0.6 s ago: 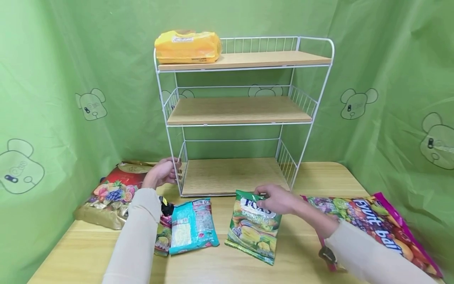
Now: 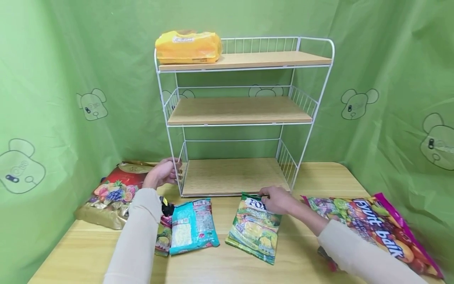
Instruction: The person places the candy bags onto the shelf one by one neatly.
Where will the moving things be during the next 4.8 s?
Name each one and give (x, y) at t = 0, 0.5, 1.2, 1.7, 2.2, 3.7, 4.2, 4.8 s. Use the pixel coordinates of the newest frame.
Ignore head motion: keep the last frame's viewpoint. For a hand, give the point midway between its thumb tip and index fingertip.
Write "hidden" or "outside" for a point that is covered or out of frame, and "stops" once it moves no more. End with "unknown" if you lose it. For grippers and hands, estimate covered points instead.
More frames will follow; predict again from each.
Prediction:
green Fox's candy bag: (255, 228) (255, 229) (255, 228) (257, 224) (257, 223) (253, 216) (256, 213) (263, 184)
right hand: (270, 198) (276, 198) (279, 220) (277, 209) (274, 208) (270, 202) (272, 200) (280, 170)

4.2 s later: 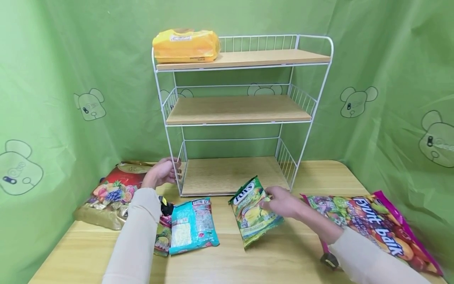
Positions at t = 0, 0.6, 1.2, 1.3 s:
green Fox's candy bag: (255, 212) (262, 184) (267, 135) (267, 125)
right hand: (271, 199) (279, 169) (283, 117) (285, 107)

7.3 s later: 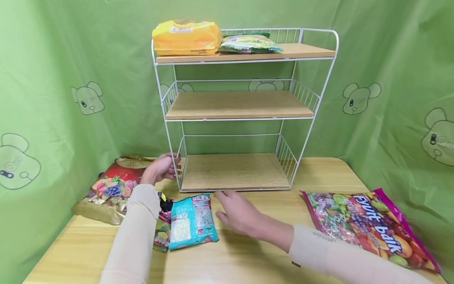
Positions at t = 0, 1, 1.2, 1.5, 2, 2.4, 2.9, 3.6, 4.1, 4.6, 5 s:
teal Fox's candy bag: (192, 222) (190, 222) (191, 222) (192, 222) (193, 216) (201, 206) (226, 211) (234, 215) stops
right hand: (227, 203) (209, 227) (209, 229) (210, 228) (215, 222) (224, 204) (244, 197) (256, 196) (261, 195) (264, 209) (256, 219)

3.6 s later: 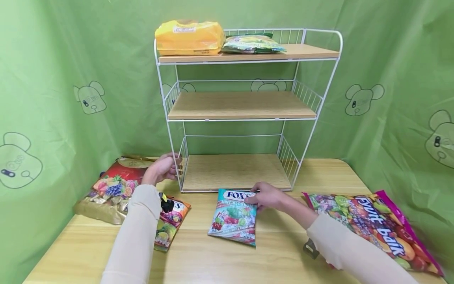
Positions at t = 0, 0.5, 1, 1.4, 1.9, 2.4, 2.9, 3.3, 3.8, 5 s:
teal Fox's candy bag: (235, 216) (235, 217) (236, 217) (235, 217) (237, 217) (241, 214) (243, 214) (243, 213) (243, 212) (258, 175)
right hand: (258, 197) (262, 196) (266, 210) (257, 221) (259, 213) (263, 207) (260, 206) (264, 203) (264, 204) (280, 162)

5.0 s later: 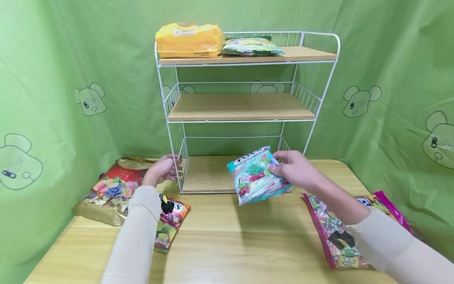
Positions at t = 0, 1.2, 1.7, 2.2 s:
teal Fox's candy bag: (258, 176) hidden hidden (290, 37)

